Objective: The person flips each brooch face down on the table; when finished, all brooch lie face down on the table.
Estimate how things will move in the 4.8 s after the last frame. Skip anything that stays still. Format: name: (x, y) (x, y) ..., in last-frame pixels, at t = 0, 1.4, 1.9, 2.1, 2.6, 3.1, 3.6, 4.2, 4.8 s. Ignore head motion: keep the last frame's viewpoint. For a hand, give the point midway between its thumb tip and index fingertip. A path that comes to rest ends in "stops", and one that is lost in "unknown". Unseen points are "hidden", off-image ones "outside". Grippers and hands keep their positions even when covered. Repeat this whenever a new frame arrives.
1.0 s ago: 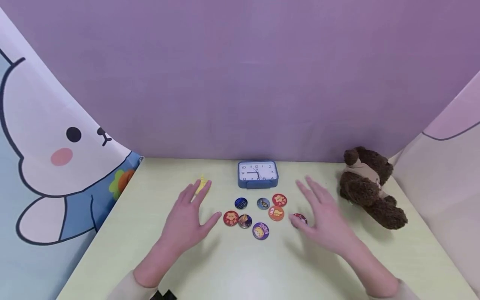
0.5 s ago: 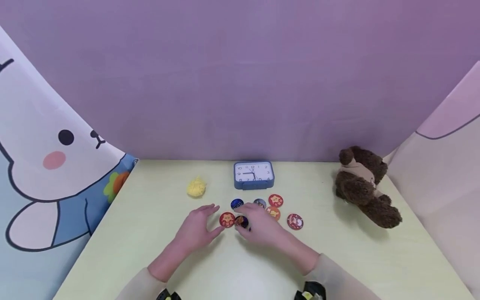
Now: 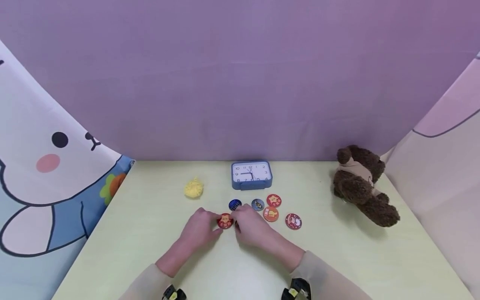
left hand: (220, 224) (216, 217) (231, 207) (233, 207) (232, 202) (231, 201) (238, 221) (240, 229) (236, 217)
right hand: (231, 224) (228, 215) (237, 206) (237, 207) (237, 203) (236, 207) (243, 220) (246, 224) (242, 220)

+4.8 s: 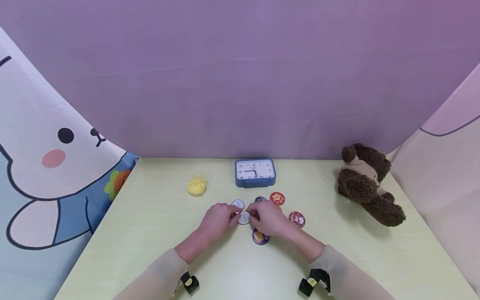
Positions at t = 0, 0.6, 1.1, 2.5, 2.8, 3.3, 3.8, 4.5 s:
left hand: (239, 214) (240, 218) (250, 228) (256, 225) (256, 231) (255, 232) (256, 230) (256, 204)
right hand: (245, 217) (245, 216) (257, 220) (263, 232) (265, 231) (263, 231) (270, 216) (263, 206)

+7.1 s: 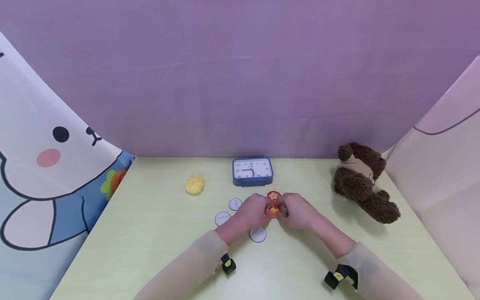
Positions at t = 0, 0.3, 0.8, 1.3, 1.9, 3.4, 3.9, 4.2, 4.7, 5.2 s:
left hand: (269, 214) (269, 216) (268, 202) (272, 208) (270, 218) (274, 191) (277, 198) (273, 199) (271, 202) (276, 199)
right hand: (276, 212) (275, 215) (276, 208) (275, 206) (272, 217) (282, 195) (281, 194) (279, 198) (277, 200) (282, 199)

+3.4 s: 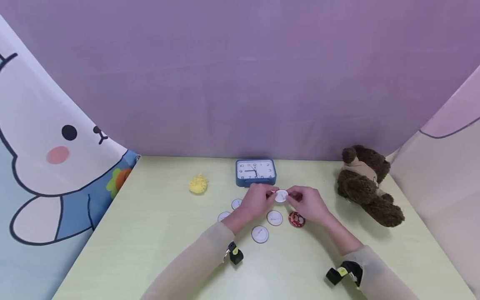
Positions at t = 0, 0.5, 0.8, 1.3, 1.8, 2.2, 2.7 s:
left hand: (277, 192) (280, 199) (276, 200) (274, 203) (278, 200) (291, 214) (294, 222)
right hand: (284, 196) (284, 195) (281, 200) (280, 201) (285, 200) (300, 213) (301, 223)

